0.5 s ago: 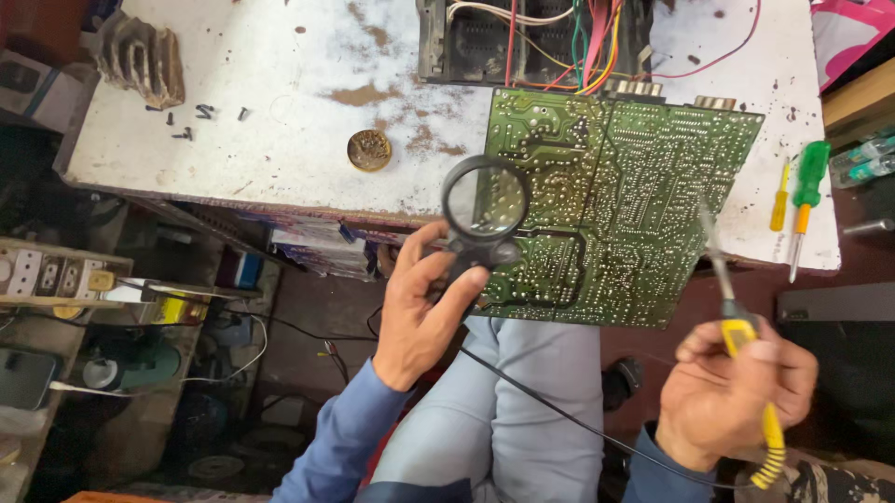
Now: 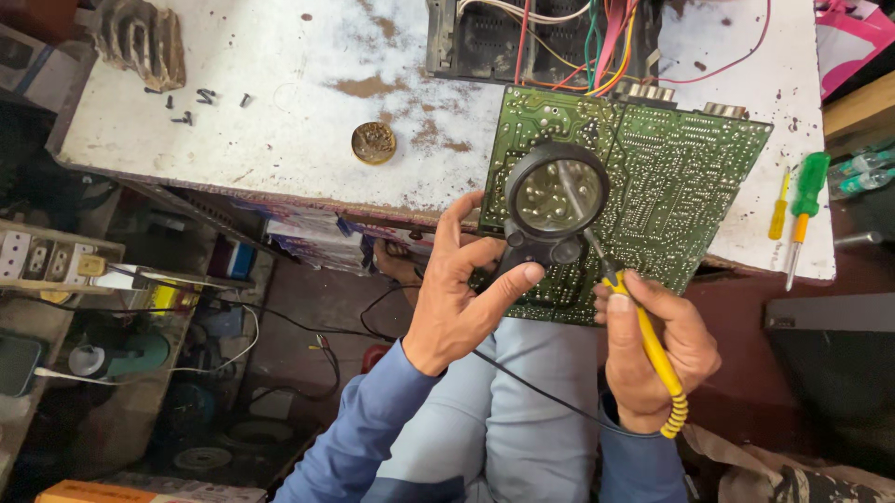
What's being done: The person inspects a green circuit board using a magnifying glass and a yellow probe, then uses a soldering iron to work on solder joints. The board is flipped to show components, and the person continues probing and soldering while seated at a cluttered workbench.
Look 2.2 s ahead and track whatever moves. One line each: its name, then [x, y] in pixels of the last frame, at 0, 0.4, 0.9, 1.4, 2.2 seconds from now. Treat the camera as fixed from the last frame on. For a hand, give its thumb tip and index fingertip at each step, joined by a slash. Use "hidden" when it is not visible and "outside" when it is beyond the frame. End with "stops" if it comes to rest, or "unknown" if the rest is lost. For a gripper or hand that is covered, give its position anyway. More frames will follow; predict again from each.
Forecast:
yellow soldering iron: [620, 289] [608, 289] [600, 289] [605, 291] [611, 290]
right hand: [623, 297]/[631, 279] [609, 293]/[618, 276] [596, 293]/[611, 278] [607, 295]/[618, 281] [626, 293]/[627, 283]

